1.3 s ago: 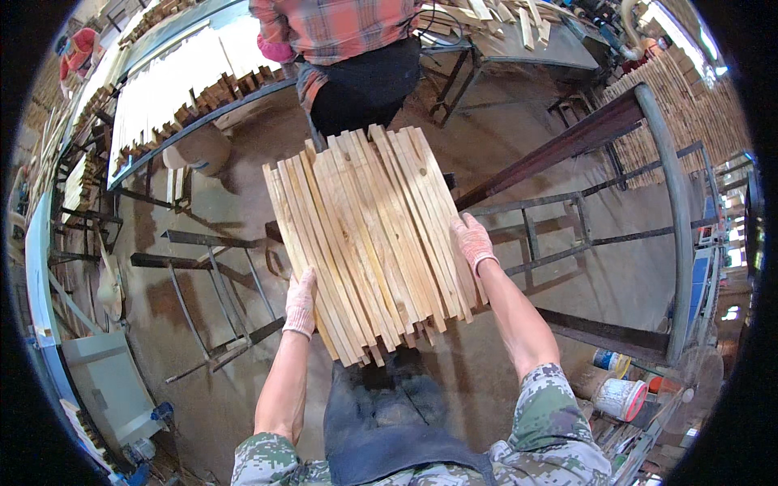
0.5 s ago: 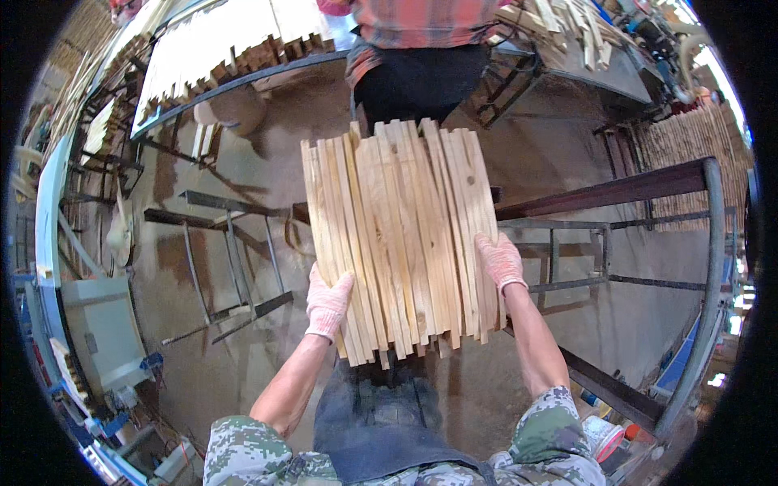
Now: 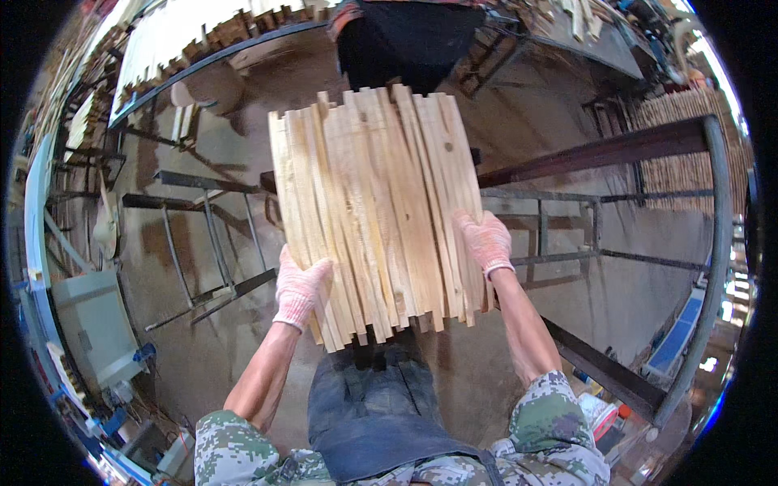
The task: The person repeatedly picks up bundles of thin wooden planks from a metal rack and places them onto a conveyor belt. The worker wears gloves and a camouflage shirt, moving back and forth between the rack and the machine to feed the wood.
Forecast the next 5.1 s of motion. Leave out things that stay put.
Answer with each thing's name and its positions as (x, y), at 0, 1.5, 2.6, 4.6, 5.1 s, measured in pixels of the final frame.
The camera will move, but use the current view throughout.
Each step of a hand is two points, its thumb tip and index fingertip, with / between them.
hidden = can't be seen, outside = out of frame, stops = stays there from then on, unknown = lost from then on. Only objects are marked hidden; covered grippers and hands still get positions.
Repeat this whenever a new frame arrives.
wide bundle of thin wooden planks: (377, 216) (380, 212) (359, 246) (77, 406) (49, 365)
left hand: (327, 261)/(302, 243) (321, 256)/(304, 247) (305, 296)/(294, 275) (121, 448)/(120, 448) (68, 403)/(67, 401)
right hand: (460, 212)/(478, 223) (459, 216)/(465, 212) (458, 244)/(449, 230) (65, 385)/(61, 372) (42, 339)/(45, 333)

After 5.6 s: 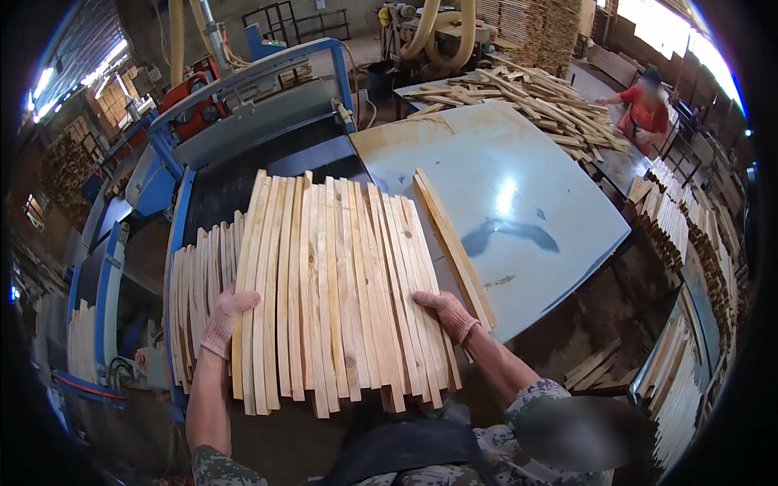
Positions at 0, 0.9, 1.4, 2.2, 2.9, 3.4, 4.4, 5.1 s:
wide bundle of thin wooden planks: (338, 289) (374, 270) (355, 273) (343, 274) (359, 250) (353, 245) (303, 162) (303, 162)
small bunch of pale wooden planks: hidden hidden hidden (428, 223) (416, 239) (416, 239) (416, 239) (444, 250)
yellowish wooden plank: (455, 247) (455, 247) (455, 247) (455, 247) (455, 247) (455, 247) (474, 239) (466, 244)
left hand: (254, 298)/(260, 282) (318, 298)/(298, 302) (298, 300)/(271, 278) (278, 309)/(252, 289) (167, 373)/(140, 370) (168, 399)/(155, 394) (303, 445)/(309, 445) (436, 361)/(442, 348)
right hand: (416, 295)/(411, 298) (422, 246)/(424, 246) (394, 242)/(417, 230) (418, 237)/(427, 209) (408, 230)/(409, 222) (418, 249)/(417, 238) (439, 244)/(455, 215) (464, 252)/(482, 238)

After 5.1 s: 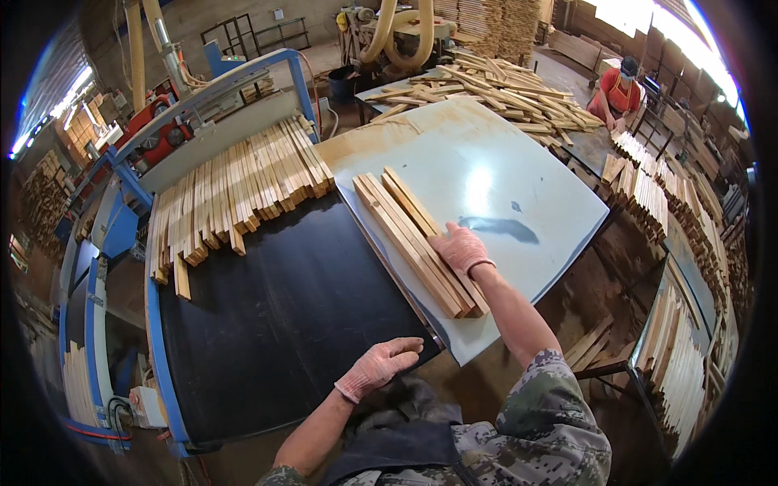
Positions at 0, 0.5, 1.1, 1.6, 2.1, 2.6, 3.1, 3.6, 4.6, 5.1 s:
small bunch of pale wooden planks: (411, 245) (406, 235) (426, 231) stops
yellowish wooden plank: (433, 237) (421, 221) (437, 218) (366, 276) hidden hidden hidden hidden hidden hidden
left hand: (414, 356)/(420, 343) (348, 410)/(359, 400) (351, 475)/(359, 473) (314, 467)/(321, 471) (302, 485)/outside (300, 451)/(295, 456) outside outside unknown
right hand: (432, 245)/(450, 229) (420, 249)/(424, 219) (444, 251)/(448, 208) (337, 371)/(328, 355) (400, 471)/(411, 475) outside outside outside unknown

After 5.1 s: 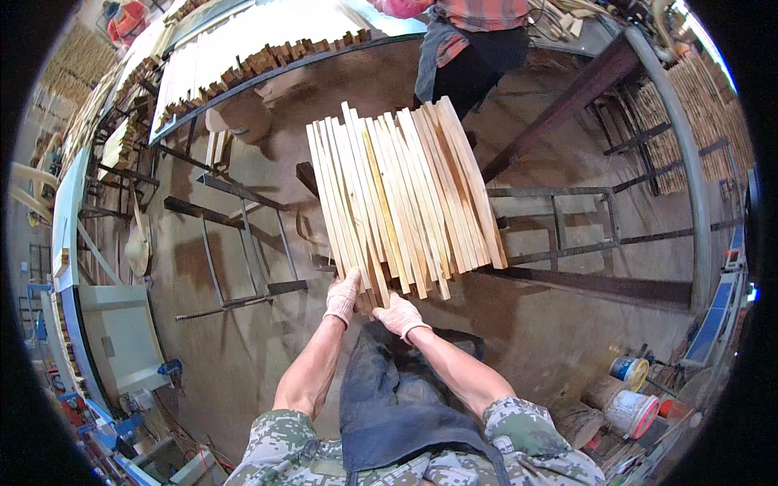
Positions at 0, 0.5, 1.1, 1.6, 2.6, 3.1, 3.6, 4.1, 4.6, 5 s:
narrow bundle of thin wooden planks: (395, 198) (387, 196) (409, 189) (424, 192) (411, 206) (425, 262) (435, 277) (436, 279) (428, 286) (302, 326)
left hand: (355, 269)/(355, 277) (347, 261)/(353, 261) (415, 277)/(409, 268) (424, 259)/(397, 277) (394, 243)/(362, 235) (405, 307)/(375, 300) (399, 304)/(392, 319) (411, 308)/(407, 308) (409, 342)/(405, 332) (306, 402)/(302, 375)
right hand: (376, 310)/(392, 298) (370, 274)/(379, 269) (414, 276)/(433, 259) (469, 213)/(487, 190) (460, 199)/(484, 196) (471, 267)/(493, 252) (489, 260)/(487, 272) (481, 271)/(480, 276) (490, 285)/(483, 275) (359, 320)/(359, 310)

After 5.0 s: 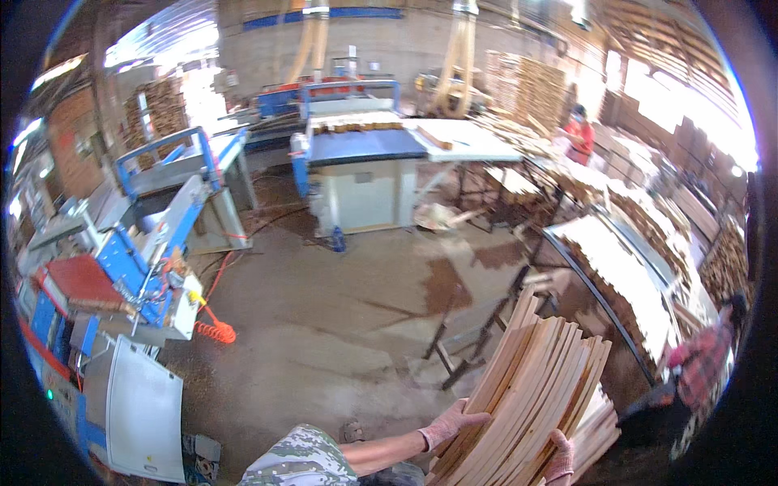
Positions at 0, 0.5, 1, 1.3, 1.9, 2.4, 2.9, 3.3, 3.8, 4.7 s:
narrow bundle of thin wooden planks: (523, 401) (404, 301) (374, 232) (368, 213) (359, 173) (360, 152) (340, 147) (330, 146) (333, 144) (346, 141)
left hand: (490, 414)/(478, 406) (373, 326)/(366, 327) (352, 246)/(343, 256) (350, 226)/(341, 232) (344, 175)/(340, 184) (346, 151)/(338, 161) (325, 143)/(320, 148) (324, 145)/(312, 150) (325, 145)/(318, 147) (369, 143)/(357, 141)
right hand: (556, 431)/(548, 431) (445, 311)/(442, 314) (408, 234)/(406, 239) (396, 207)/(395, 216) (380, 168)/(380, 177) (376, 147)/(377, 151) (354, 144)/(356, 147) (341, 142)/(348, 149) (337, 140)/(345, 144) (369, 136)/(373, 143)

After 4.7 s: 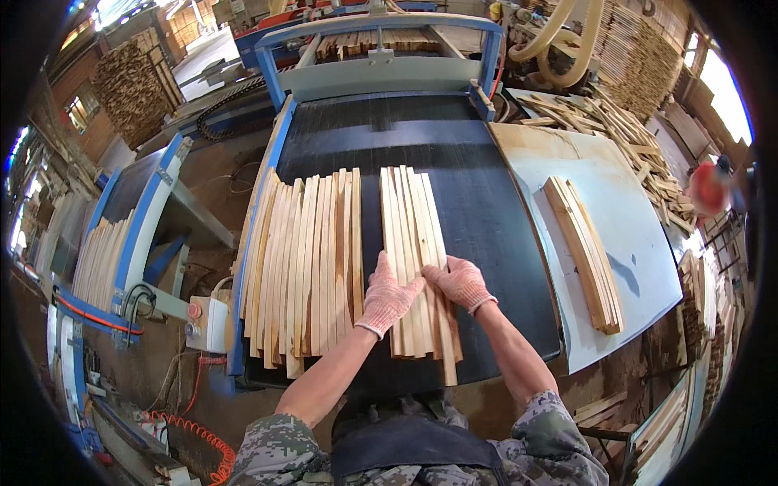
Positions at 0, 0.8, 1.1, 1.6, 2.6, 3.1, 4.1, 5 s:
small bunch of pale wooden planks: (581, 253) (581, 247) (562, 251) (437, 256) hidden hidden hidden hidden
yellowish wooden plank: (596, 252) (595, 250) (577, 250) (456, 257) hidden hidden hidden hidden
left hand: (421, 284)/(388, 251) (410, 327)/(389, 288) (413, 330)/(391, 290) (403, 332)/(394, 296) (349, 464)/(342, 460) outside outside unknown
right hand: (426, 266)/(436, 267) (573, 264)/(601, 239) (564, 281)/(591, 257) (442, 274)/(471, 255) outside outside outside unknown

